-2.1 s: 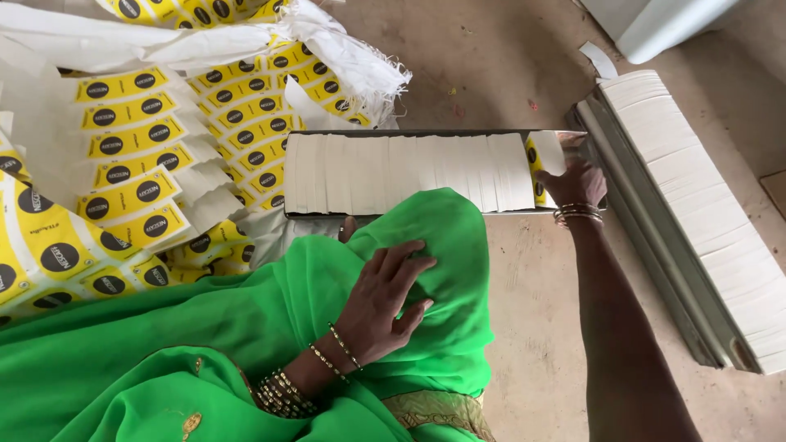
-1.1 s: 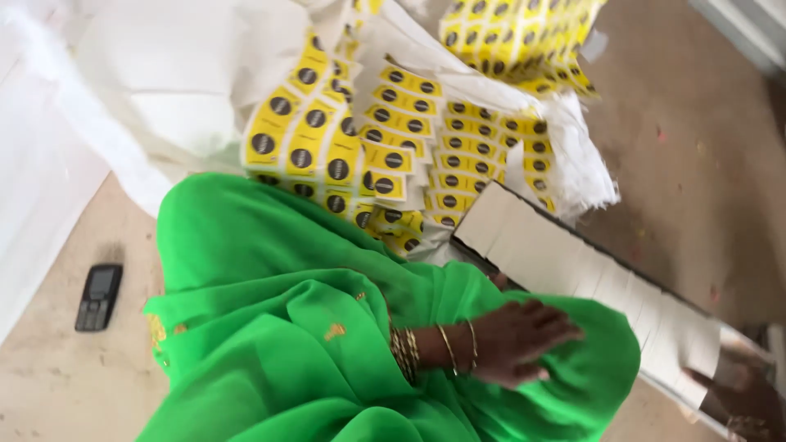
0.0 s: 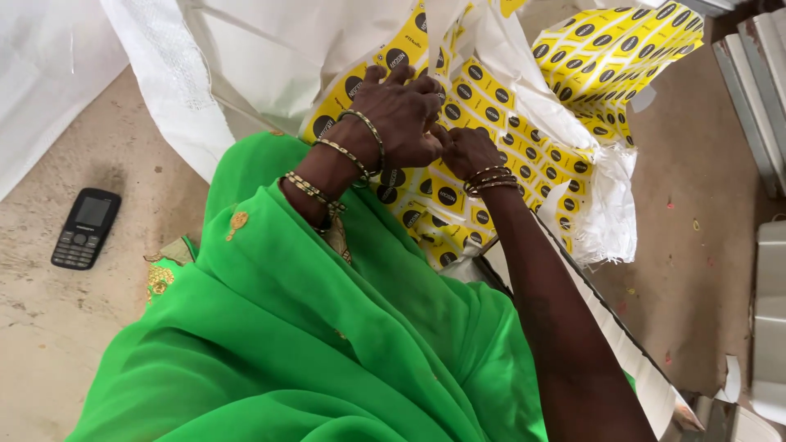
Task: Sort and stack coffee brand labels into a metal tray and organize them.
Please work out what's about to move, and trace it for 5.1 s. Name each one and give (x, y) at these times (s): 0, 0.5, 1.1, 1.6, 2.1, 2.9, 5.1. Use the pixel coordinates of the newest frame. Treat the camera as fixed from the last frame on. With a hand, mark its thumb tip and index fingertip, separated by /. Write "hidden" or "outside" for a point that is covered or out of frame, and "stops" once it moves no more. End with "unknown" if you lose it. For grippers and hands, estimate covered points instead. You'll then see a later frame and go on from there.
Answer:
stack of yellow Nescafe labels: hidden hidden hidden (439, 191) (492, 209) (561, 279) hidden
left hand: (432, 143)/(421, 127) (422, 151)/(413, 139) (438, 141)/(428, 126) (444, 151)/(444, 105) (507, 247)/(473, 193) (465, 218)/(463, 223) (125, 189)/(98, 174)
right hand: (434, 128)/(449, 151) (435, 121)/(449, 152) (433, 143)/(440, 144) (454, 162)/(461, 160) (537, 186)/(507, 201) (583, 273)/(561, 262) unknown

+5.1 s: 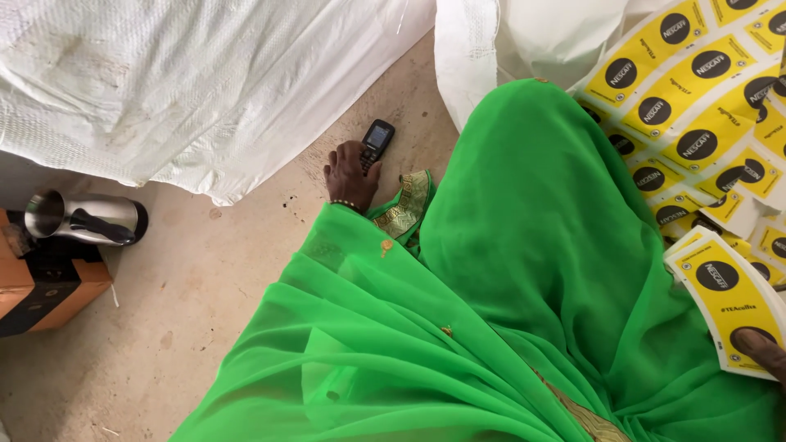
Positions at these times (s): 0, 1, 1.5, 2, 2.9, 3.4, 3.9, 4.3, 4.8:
left hand: (377, 165)/(366, 151) (390, 165)/(369, 136) (388, 163)/(364, 138) (454, 172)/(431, 137) outside outside outside outside outside

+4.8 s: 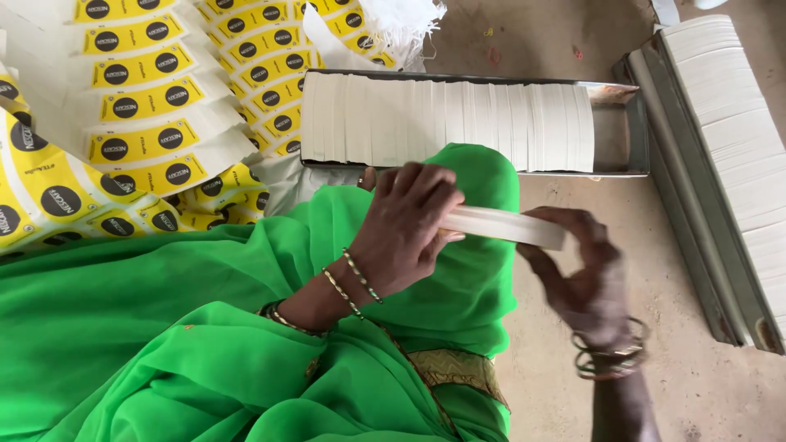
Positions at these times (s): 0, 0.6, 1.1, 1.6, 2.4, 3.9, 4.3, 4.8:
stack of yellow Nescafe labels: (497, 226) (499, 227) (507, 205) (514, 207) (470, 200) (625, 127) (612, 118) hidden
left hand: (462, 237)/(458, 202) (470, 240)/(466, 206) (462, 222)/(464, 184) (457, 222)/(458, 184) (445, 209)/(442, 178) (610, 173)/(609, 152) (572, 138)/(564, 129) (414, 132)/(399, 120)
right hand: (519, 250)/(538, 211) (497, 258)/(521, 202) (523, 233)/(546, 191) (527, 222)/(576, 188) (492, 225)/(510, 171) (616, 130)/(634, 129) (604, 119)/(612, 127) (583, 118)/(617, 97)

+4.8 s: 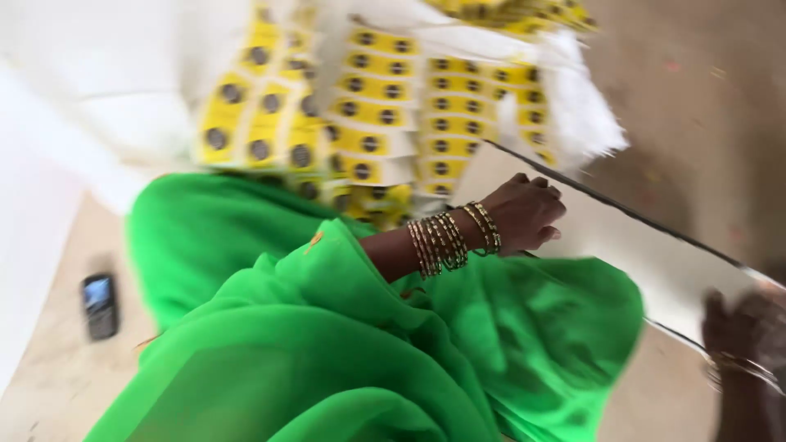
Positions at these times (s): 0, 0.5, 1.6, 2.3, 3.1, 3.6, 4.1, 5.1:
stack of yellow Nescafe labels: hidden hidden hidden hidden hidden hidden (469, 173) (545, 154)
left hand: (550, 234)/(541, 219) (362, 135)/(358, 137) (360, 14)/outside (373, 50)/(383, 21) (341, 90)/(342, 68) (332, 91)/(341, 64) (326, 89)/(330, 53) (537, 161)/(541, 123)
right hand: (710, 298)/(756, 295) (455, 172)/(461, 156) (390, 15)/(391, 21) (366, 121)/(375, 109) (350, 107)/(371, 125) (340, 103)/(349, 91) (488, 152)/(488, 146) (512, 173)/(570, 144)

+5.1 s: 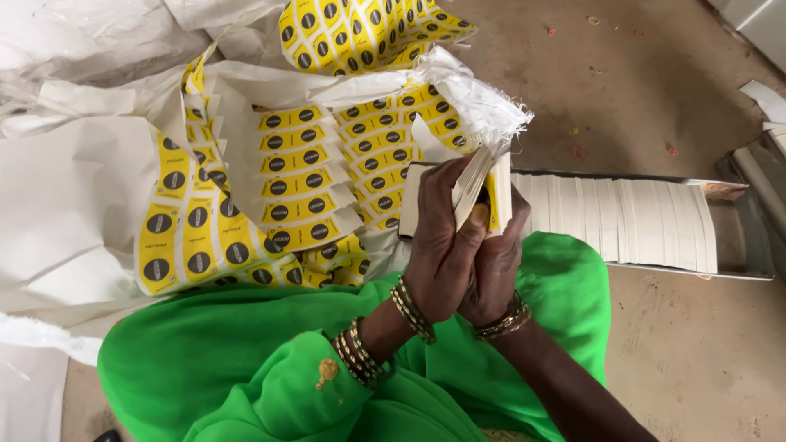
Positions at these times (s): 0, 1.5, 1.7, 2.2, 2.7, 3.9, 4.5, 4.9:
stack of yellow Nescafe labels: (483, 190) (474, 197) (467, 191) (464, 202) (539, 261) (538, 279) (538, 272) (543, 283)
left hand: (478, 203)/(466, 162) (445, 205)/(463, 155) (446, 205)/(452, 164) (437, 220)/(440, 189) (494, 267)/(486, 236) (507, 311)/(520, 257) (500, 291)/(516, 260) (528, 297)/(528, 268)
right hand: (461, 221)/(501, 172) (466, 216)/(466, 178) (474, 208)/(476, 180) (495, 211)/(494, 184) (570, 284)/(583, 255) (529, 309)/(547, 250) (551, 299)/(553, 252) (544, 299)/(564, 248)

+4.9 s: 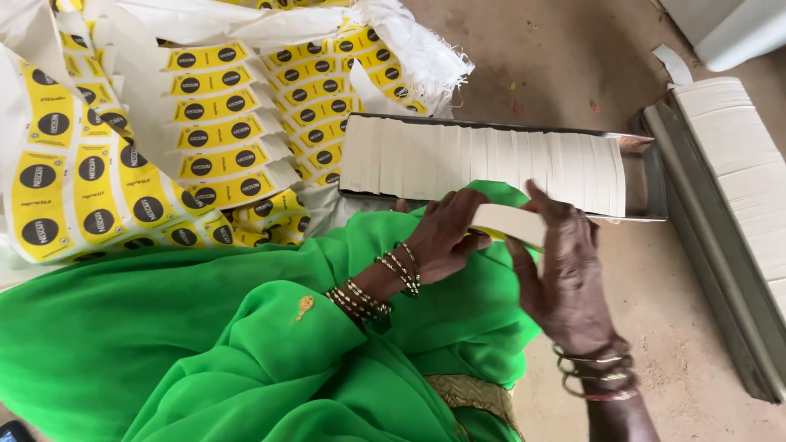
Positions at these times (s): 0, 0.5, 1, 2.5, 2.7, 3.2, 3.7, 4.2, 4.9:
stack of yellow Nescafe labels: (506, 225) (495, 228) (541, 237) (504, 239) (508, 240) (518, 224) (542, 234) (665, 148) (641, 164)
left hand: (487, 241)/(489, 211) (458, 234)/(461, 206) (529, 255)/(546, 215) (463, 248)/(478, 212) (459, 251)/(475, 220) (477, 239)/(477, 210) (526, 242)/(525, 204) (507, 253)/(514, 221) (498, 247)/(507, 230)
right hand: (508, 240)/(538, 185) (512, 249)/(528, 204) (533, 288)/(552, 232) (509, 257)/(552, 196) (516, 260)/(541, 205) (530, 241)/(568, 183) (550, 260)/(563, 218) (665, 153)/(683, 150) (628, 165)/(638, 175)

